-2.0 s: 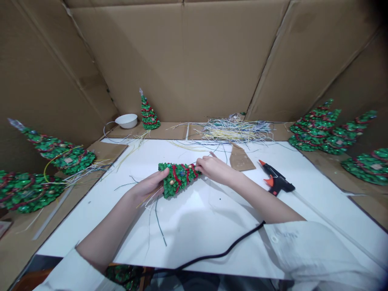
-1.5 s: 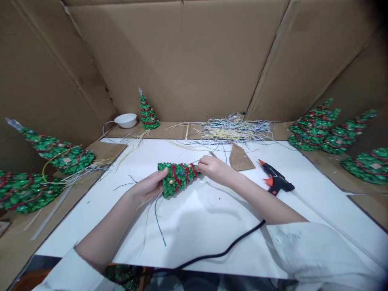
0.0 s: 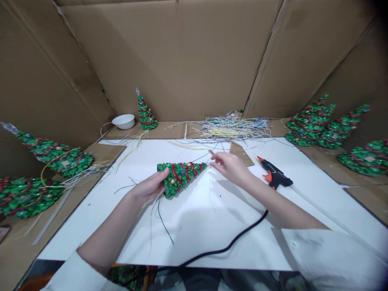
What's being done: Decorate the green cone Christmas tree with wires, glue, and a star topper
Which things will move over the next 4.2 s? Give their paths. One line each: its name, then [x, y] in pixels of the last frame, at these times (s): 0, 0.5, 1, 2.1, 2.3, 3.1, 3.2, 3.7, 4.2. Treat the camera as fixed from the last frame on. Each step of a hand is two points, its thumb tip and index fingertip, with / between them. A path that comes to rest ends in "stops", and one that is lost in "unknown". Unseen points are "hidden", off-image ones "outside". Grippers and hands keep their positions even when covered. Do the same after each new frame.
green cone Christmas tree with star: [178, 176] [178, 175] [178, 175] [184, 168] [185, 165] stops
black and orange glue gun: [276, 175] [276, 175] [279, 146] [224, 166] [223, 168] stops
left hand: [170, 169]/[182, 172] [172, 167]/[182, 171] [172, 168]/[182, 171] [182, 166]/[186, 166] [184, 163]/[190, 162] [186, 163]/[195, 156] [186, 162]/[195, 156] stops
right hand: [211, 163]/[212, 162] [266, 182]/[264, 185] [264, 165]/[283, 164] [222, 177]/[220, 174] [223, 178]/[222, 175] [220, 179]/[224, 180] stops

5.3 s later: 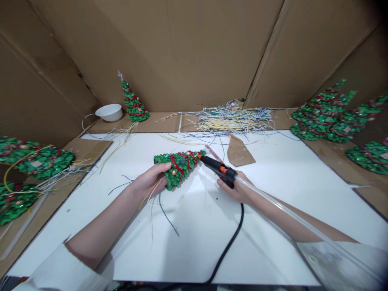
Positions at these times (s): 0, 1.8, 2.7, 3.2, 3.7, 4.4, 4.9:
green cone Christmas tree with star: [178, 167] [178, 167] [169, 170] [168, 172] stops
black and orange glue gun: [220, 169] [259, 157] [258, 160] stops
left hand: [175, 165]/[185, 160] [165, 176]/[171, 168] [163, 172]/[162, 169] [154, 171]/[159, 164] [161, 168]/[164, 164] [157, 166]/[158, 163] unknown
right hand: [219, 180]/[221, 179] [251, 169]/[259, 173] [195, 180]/[199, 172] [195, 186]/[198, 180] stops

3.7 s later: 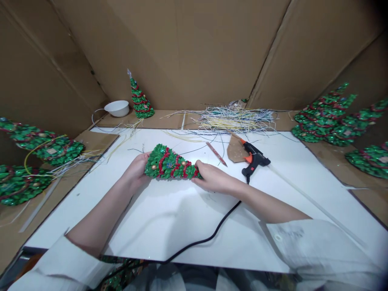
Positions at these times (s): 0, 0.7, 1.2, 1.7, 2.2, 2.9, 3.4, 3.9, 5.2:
green cone Christmas tree with star: [168, 165] [166, 166] [167, 166] [166, 166] [167, 166] [169, 164] [168, 165] [171, 160] [184, 146]
right hand: [193, 178]/[196, 174] [192, 179]/[196, 174] [192, 179]/[195, 173] [192, 179]/[196, 173] [190, 172]/[194, 173] [191, 169]/[193, 167] [191, 168]/[191, 166] [190, 169]/[195, 160] [215, 152]/[218, 149]

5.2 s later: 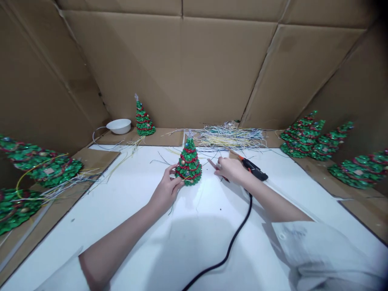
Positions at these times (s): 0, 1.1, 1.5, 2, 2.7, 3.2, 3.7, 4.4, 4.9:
thin flat pointed metal tool: [217, 169] [215, 161] [216, 160] [214, 171] [218, 167] [218, 169] [214, 182] [215, 179] [214, 179]
left hand: [182, 181]/[182, 188] [183, 183]/[183, 190] [183, 183]/[183, 190] [183, 184]/[183, 190] [184, 185]/[185, 188] [183, 180]/[178, 168] [197, 182]/[185, 158] [198, 183]/[183, 160] [198, 182]/[184, 161]
right hand: [217, 168]/[220, 165] [205, 165]/[206, 165] [205, 162]/[200, 162] [203, 172]/[198, 170] [207, 167]/[202, 166] [205, 170]/[200, 167] [204, 178]/[196, 173] [204, 178]/[198, 172] [201, 175]/[196, 171]

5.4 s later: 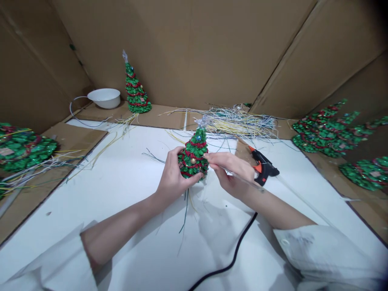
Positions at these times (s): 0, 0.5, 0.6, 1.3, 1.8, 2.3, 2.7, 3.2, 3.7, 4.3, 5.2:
thin flat pointed metal tool: [237, 175] [246, 178] [244, 175] [229, 191] [237, 149] [239, 163] [255, 173] [245, 172] [246, 172] [243, 172] [254, 174]
right hand: [213, 167]/[206, 166] [218, 170]/[215, 165] [217, 168]/[213, 164] [210, 176]/[201, 170] [212, 153]/[208, 157] [216, 161]/[211, 159] [226, 168]/[225, 164] [219, 169]/[216, 164] [221, 169]/[217, 166] [216, 168]/[212, 166] [227, 170]/[219, 166]

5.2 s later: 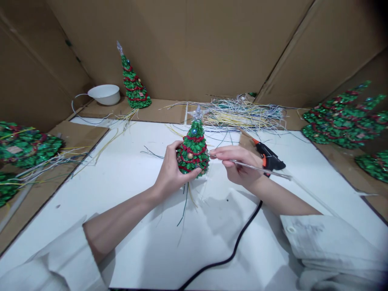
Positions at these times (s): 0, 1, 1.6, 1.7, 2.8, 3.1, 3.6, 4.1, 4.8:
thin flat pointed metal tool: [252, 167] [242, 172] [241, 170] [239, 172] [249, 151] [248, 147] [245, 143] [245, 144] [237, 193]
right hand: [224, 164]/[215, 160] [213, 170]/[207, 169] [213, 168]/[208, 164] [210, 166]/[205, 160] [217, 156]/[211, 157] [216, 153]/[210, 156] [216, 151]/[209, 155] [215, 155]/[209, 159] [210, 176]/[204, 173]

